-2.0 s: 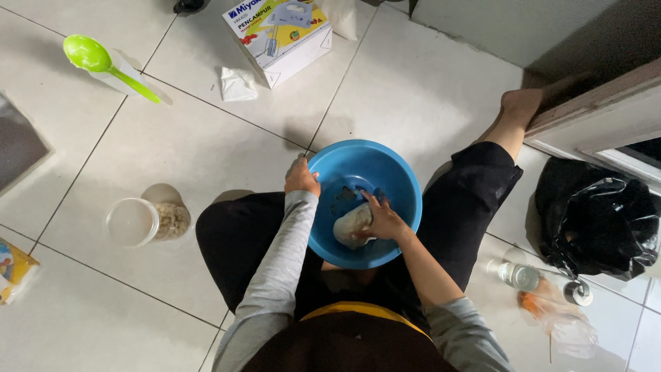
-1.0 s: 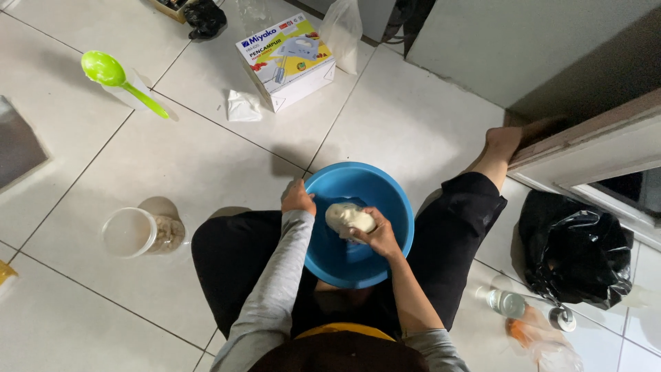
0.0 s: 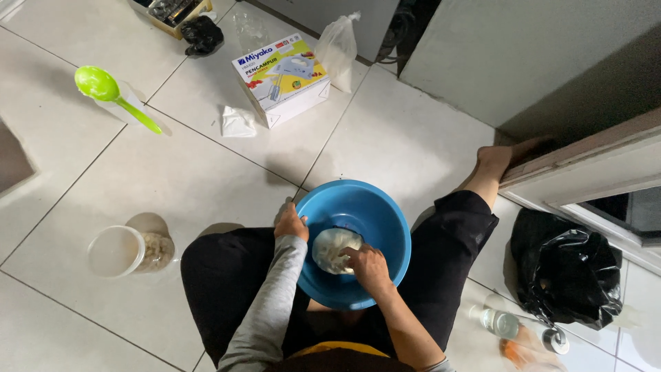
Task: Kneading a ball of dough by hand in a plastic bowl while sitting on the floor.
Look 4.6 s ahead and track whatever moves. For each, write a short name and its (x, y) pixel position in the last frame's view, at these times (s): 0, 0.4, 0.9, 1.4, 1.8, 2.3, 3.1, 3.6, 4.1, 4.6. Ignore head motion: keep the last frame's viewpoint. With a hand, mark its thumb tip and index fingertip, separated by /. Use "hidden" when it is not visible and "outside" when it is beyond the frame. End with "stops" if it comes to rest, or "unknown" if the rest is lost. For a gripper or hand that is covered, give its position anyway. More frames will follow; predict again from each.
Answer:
ball of white dough: (337, 251) (335, 252) (332, 242) (338, 235) (338, 233) (336, 239) (340, 256) (343, 259) (343, 255) (344, 253)
left hand: (304, 217)/(291, 206) (304, 216)/(292, 209) (330, 195)/(317, 188) (329, 197)/(316, 191) (321, 204)/(314, 193) (314, 210)/(304, 195) (313, 210)/(302, 193) (308, 209)/(302, 198) (310, 209)/(302, 194) (310, 209)/(303, 192)
right hand: (347, 264)/(342, 256) (323, 258)/(330, 231) (311, 252)/(325, 223) (314, 228)/(328, 219) (318, 215)/(329, 212) (313, 225)/(335, 220) (332, 274)/(333, 245) (352, 277)/(340, 257) (331, 274)/(318, 245) (331, 247)/(334, 233)

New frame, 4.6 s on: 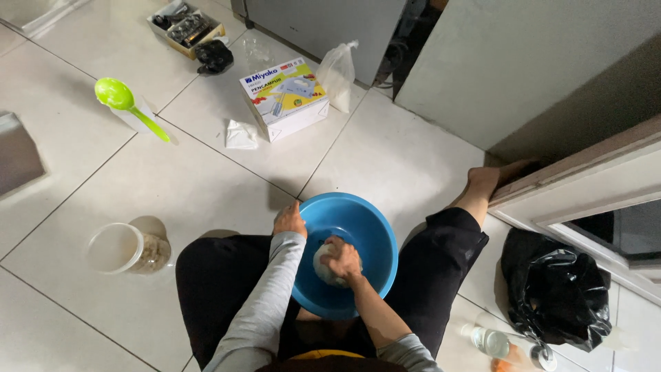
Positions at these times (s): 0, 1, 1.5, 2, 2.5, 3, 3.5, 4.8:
left hand: (302, 220)/(295, 204) (303, 218)/(295, 204) (316, 205)/(298, 208) (326, 198)/(313, 205) (324, 201)/(310, 208) (323, 219)/(311, 206) (319, 220)/(308, 207) (314, 215)/(303, 205)
right hand: (321, 258)/(325, 244) (340, 252)/(358, 254) (313, 255)/(320, 246) (316, 232)/(324, 222) (326, 229)/(325, 220) (316, 225)/(321, 225) (320, 257)/(327, 256) (308, 257)/(318, 243)

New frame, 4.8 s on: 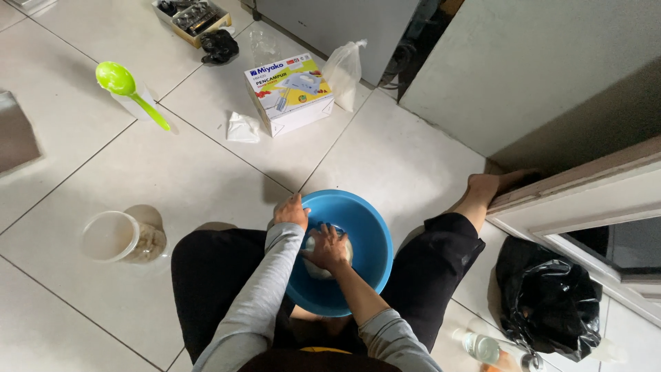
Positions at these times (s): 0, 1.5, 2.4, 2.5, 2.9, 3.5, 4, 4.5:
ball of white dough: (326, 254) (328, 260) (325, 269) (326, 270) (332, 274) (332, 264) (322, 255) (312, 260)
left hand: (308, 208)/(298, 198) (300, 211)/(290, 204) (298, 211)/(289, 208) (298, 211)/(289, 206) (297, 211)/(288, 205) (297, 210)/(287, 201) (296, 211)/(285, 204) (293, 214)/(284, 208)
right hand: (300, 251)/(312, 237) (306, 262)/(313, 244) (328, 270)/(335, 273) (334, 273)/(341, 275) (357, 271)/(362, 271) (372, 258)/(368, 256) (338, 227)/(341, 232) (304, 239)/(309, 239)

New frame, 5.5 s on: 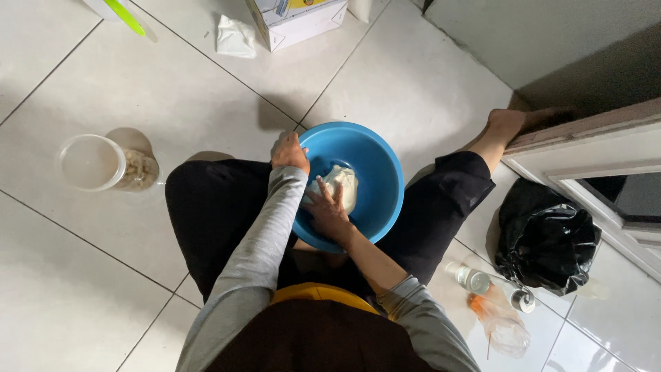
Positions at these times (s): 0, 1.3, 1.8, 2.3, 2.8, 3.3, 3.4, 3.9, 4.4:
ball of white dough: (334, 192) (351, 180) (344, 187) (325, 201) (331, 189) (364, 179) (367, 171) (340, 182) (335, 186)
left hand: (306, 149)/(296, 143) (305, 148)/(294, 141) (302, 147)/(292, 142) (334, 126)/(315, 135) (327, 143)/(315, 137) (323, 141)/(314, 134) (324, 137)/(316, 134) (321, 144)/(309, 130) (318, 145)/(306, 135)
right hand: (312, 219)/(305, 205) (368, 163)/(367, 159) (366, 168)/(357, 167) (304, 217)/(304, 198) (316, 171)/(323, 160) (404, 174)/(389, 171) (407, 178)/(396, 167) (341, 193)/(323, 191) (370, 175)/(367, 163)

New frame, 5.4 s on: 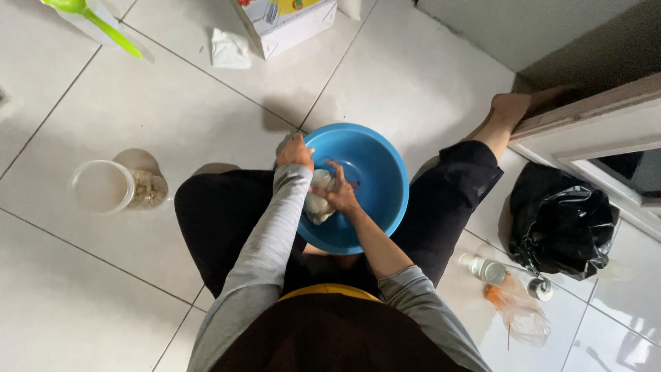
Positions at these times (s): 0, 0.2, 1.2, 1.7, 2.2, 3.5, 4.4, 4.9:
ball of white dough: (321, 196) (326, 202) (335, 193) (339, 185) (343, 198) (340, 188) (339, 192) (347, 201)
right hand: (308, 189)/(326, 160) (329, 192)/(334, 176) (312, 186)/(315, 174) (313, 152)/(335, 153) (341, 177)/(337, 177) (326, 174)/(332, 162) (327, 158)/(333, 156) (326, 192)/(335, 196)

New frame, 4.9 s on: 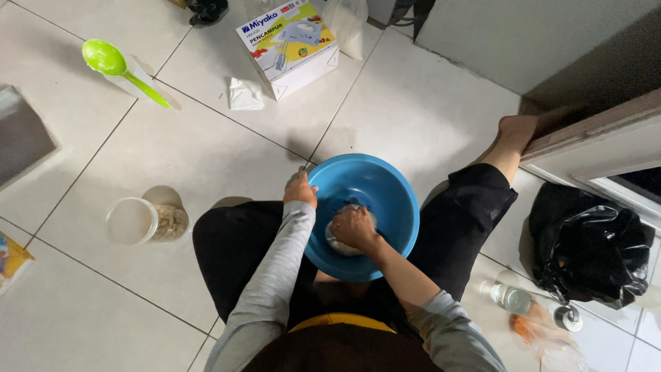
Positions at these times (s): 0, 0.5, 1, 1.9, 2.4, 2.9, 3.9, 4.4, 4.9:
ball of white dough: (349, 230) (360, 234) (353, 225) (340, 207) (338, 214) (336, 216) (335, 220) (336, 220) (327, 219)
right hand: (328, 223)/(337, 226) (372, 248)/(376, 250) (358, 226)/(360, 227) (325, 200)/(332, 194) (348, 214)/(349, 206) (336, 211)/(354, 198) (349, 214)/(348, 194) (344, 214)/(357, 196) (325, 232)/(327, 230)

